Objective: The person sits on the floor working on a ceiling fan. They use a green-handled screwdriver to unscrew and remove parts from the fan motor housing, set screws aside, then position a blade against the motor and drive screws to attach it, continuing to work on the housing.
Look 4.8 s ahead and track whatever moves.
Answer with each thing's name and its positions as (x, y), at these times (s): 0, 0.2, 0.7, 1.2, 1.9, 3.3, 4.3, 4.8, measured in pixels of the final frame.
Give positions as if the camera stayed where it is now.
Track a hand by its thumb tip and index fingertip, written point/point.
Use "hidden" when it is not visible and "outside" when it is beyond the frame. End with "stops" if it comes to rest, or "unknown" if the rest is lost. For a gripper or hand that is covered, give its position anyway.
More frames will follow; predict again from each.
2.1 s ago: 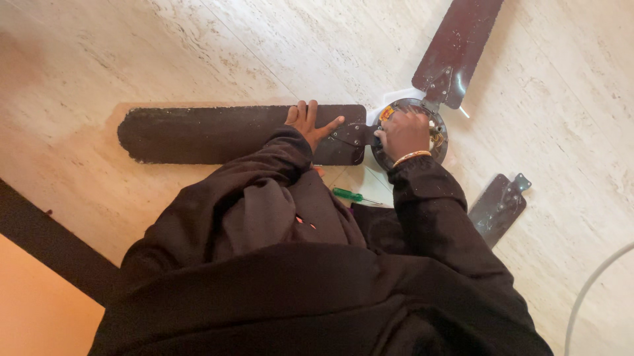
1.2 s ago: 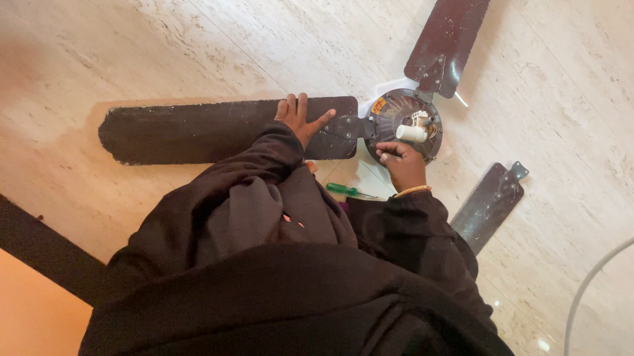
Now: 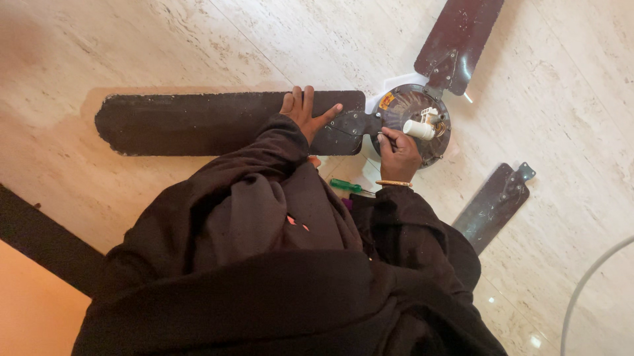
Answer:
green-handled screwdriver: (352, 187) (352, 187) (352, 187) (352, 187) (352, 187) (347, 187) (448, 126) (419, 136)
left hand: (310, 153)/(343, 102) (309, 156)/(342, 101) (310, 164)/(340, 103) (318, 132)/(348, 96) (316, 150)/(343, 100) (313, 158)/(339, 103) (305, 160)/(341, 104) (309, 164)/(340, 104)
right hand: (380, 133)/(386, 126) (379, 133)/(382, 126) (377, 144)/(374, 124) (380, 137)/(382, 124) (378, 118)/(378, 111) (349, 199)/(352, 174) (432, 134)/(478, 107) (411, 139)/(445, 124)

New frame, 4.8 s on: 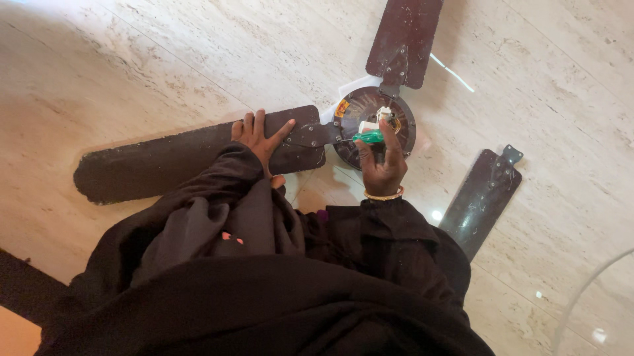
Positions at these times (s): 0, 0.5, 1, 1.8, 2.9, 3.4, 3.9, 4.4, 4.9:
green-handled screwdriver: (365, 137) (361, 133) (367, 130) (370, 130) (386, 114) (375, 104) (372, 109) stops
left hand: (274, 182)/(292, 119) (278, 184)/(291, 119) (279, 185)/(287, 121) (293, 153)/(298, 128) (330, 137)/(338, 131) (330, 133)/(335, 122) stops
right hand: (358, 142)/(385, 122) (355, 138)/(378, 116) (360, 134)/(386, 113) (361, 136)/(384, 112) (375, 121)/(400, 95) (371, 112)/(389, 91) (367, 115)/(383, 94) stops

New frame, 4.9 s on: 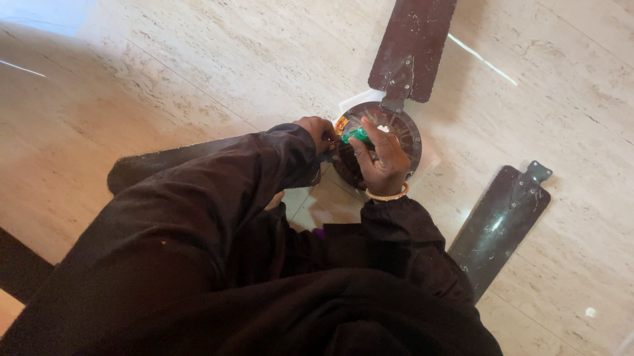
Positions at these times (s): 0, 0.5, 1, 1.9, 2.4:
green-handled screwdriver: (353, 136) (347, 139) (346, 137) (338, 137) (339, 140)
right hand: (351, 140)/(366, 120) (342, 147)/(354, 126) (351, 137)/(352, 123) (345, 144)/(344, 133) (342, 143)/(349, 140)

